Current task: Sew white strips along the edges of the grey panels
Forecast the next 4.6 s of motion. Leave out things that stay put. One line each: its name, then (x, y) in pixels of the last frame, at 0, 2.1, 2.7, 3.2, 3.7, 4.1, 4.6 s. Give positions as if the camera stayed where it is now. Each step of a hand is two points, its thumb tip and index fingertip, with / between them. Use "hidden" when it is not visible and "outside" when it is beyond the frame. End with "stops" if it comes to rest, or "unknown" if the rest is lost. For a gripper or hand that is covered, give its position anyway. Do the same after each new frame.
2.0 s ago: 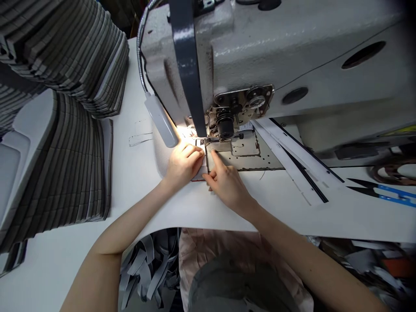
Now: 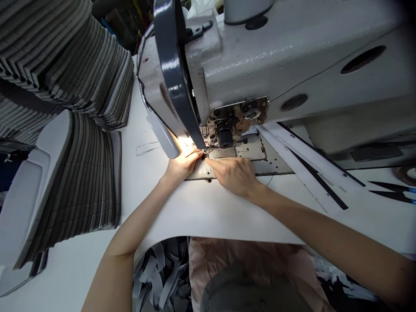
rounded grey panel with black backing: (182, 146) (154, 257) (177, 249) (131, 234) (143, 247) (146, 230) (149, 225)
orange fabric band: hidden (139, 208) (182, 204) hidden hidden hidden hidden
long grey stitched panel: hidden outside hidden outside (181, 274) (181, 254) (183, 244)
left hand: (198, 155)/(204, 154) (31, 269)/(17, 272) outside (179, 262)/(184, 255) (196, 168)/(191, 163) (201, 156)/(194, 157) (203, 151)/(198, 149)
right hand: (218, 166)/(208, 165) (130, 210)/(112, 189) (163, 210)/(166, 185) (170, 217)/(178, 204) (204, 203)/(198, 202) (207, 191)/(205, 192) (213, 184)/(209, 187)

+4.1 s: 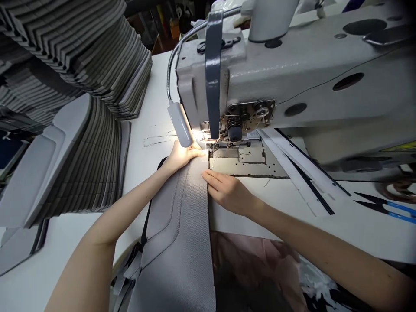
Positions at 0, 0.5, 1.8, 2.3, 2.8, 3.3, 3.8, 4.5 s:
rounded grey panel with black backing: (148, 212) (152, 208) (162, 176) (160, 182) (160, 178) (162, 174) (162, 174) hidden
long grey stitched panel: (179, 238) (181, 229) (181, 228) (178, 238) (178, 240) (181, 232) (178, 227) (181, 215)
white strip with black edge: hidden hidden (284, 148) (247, 214) (215, 234) (216, 229) (210, 220) (211, 202)
left hand: (207, 153)/(200, 153) (208, 149)/(204, 146) (202, 160)/(213, 156) (201, 162)/(213, 157) (203, 166)/(212, 163) (211, 168)/(217, 166) stops
right hand: (210, 183)/(207, 185) (216, 177)/(211, 181) (296, 151)/(298, 155) (250, 208)/(247, 210) (214, 196)/(206, 197) (218, 197)/(210, 197) (215, 210)/(213, 179) (217, 192)/(212, 171)

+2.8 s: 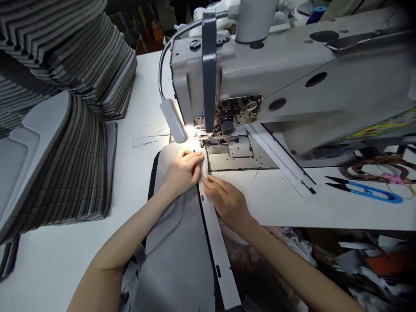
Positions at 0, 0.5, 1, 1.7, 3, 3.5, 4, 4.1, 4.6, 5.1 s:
long grey stitched panel: (177, 238) (179, 230) (176, 226) (178, 213) (173, 178) (169, 169) (166, 161) (166, 160) (169, 162) (171, 158)
white strip with black edge: (213, 227) (213, 222) (207, 215) (206, 198) (203, 172) (205, 165) (204, 158) (205, 157) stops
left hand: (197, 163)/(205, 159) (205, 165)/(210, 162) (205, 160)/(208, 158) (205, 161)/(209, 161) (204, 161)/(207, 163) (206, 159)/(206, 163) (204, 153)/(204, 159) (204, 153)/(204, 158) (205, 169)/(209, 170) (201, 174)/(211, 171)
right hand: (209, 191)/(201, 192) (213, 191)/(206, 192) (211, 205)/(207, 176) (211, 188)/(204, 168) (210, 188)/(206, 168) (209, 185)/(212, 161) (207, 172)/(212, 150) (206, 173)/(213, 150) (210, 176)/(209, 152) (216, 181)/(210, 183)

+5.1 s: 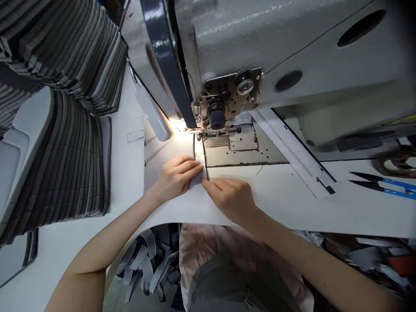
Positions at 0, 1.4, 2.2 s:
long grey stitched panel: (161, 156) (154, 145) (152, 141)
left hand: (194, 172)/(206, 168) (189, 149)/(199, 146) (190, 141)/(196, 140)
right hand: (212, 180)/(206, 181) (212, 154)/(200, 147) (211, 159)/(201, 156)

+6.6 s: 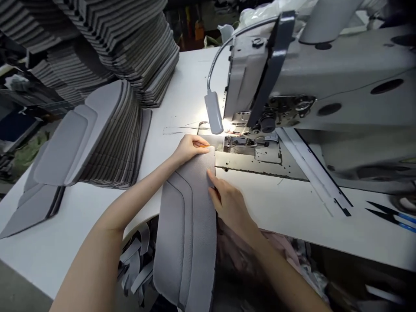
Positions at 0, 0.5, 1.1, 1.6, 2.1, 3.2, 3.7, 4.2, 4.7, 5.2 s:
orange fabric band: hidden (219, 218) (227, 219) (227, 224) (228, 224) (228, 223) (227, 225) (229, 227) hidden hidden
rounded grey panel with black backing: (187, 230) (191, 217) (197, 207) (200, 207) (202, 200) (197, 208) (196, 206) (199, 200) (199, 192) (197, 190)
white strip with black edge: hidden hidden hidden hidden (321, 165) (223, 208) (223, 207) (225, 199) (226, 196) (225, 195)
left hand: (212, 151)/(210, 147) (218, 152)/(211, 147) (226, 144)/(222, 137) (224, 158)/(233, 153) (224, 158)/(235, 154) (224, 162)/(234, 158) (228, 161)/(234, 160) (229, 157)/(234, 156) (223, 187)/(238, 179) (224, 190)/(238, 180)
right hand: (212, 188)/(206, 170) (212, 188)/(206, 171) (225, 179)/(220, 163) (224, 177)/(220, 164) (345, 190)/(344, 183) (218, 256)/(215, 266) (224, 244)/(220, 249) (222, 237)/(216, 225) (228, 240)/(226, 210) (219, 254)/(226, 213)

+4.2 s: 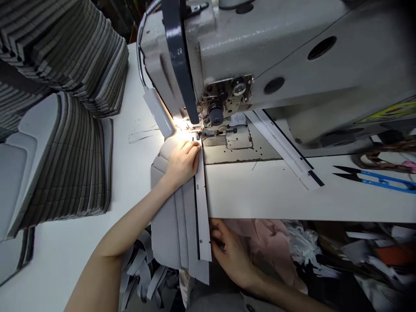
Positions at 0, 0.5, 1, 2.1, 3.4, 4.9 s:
rounded grey panel with black backing: (176, 208) (174, 200) (172, 198) (172, 179) (166, 157) (165, 139)
white strip with black edge: (202, 199) (203, 196) (203, 194) (199, 178) (198, 157) (198, 139)
left hand: (198, 154)/(203, 151) (197, 188)/(209, 177) (199, 190)/(209, 177) (195, 164)/(204, 153) (197, 159)/(204, 152) (193, 147)/(200, 146)
right hand: (207, 238)/(199, 226) (211, 240)/(207, 209) (208, 254)/(209, 211) (203, 224)/(201, 191) (201, 182)/(200, 156) (210, 152)/(203, 155)

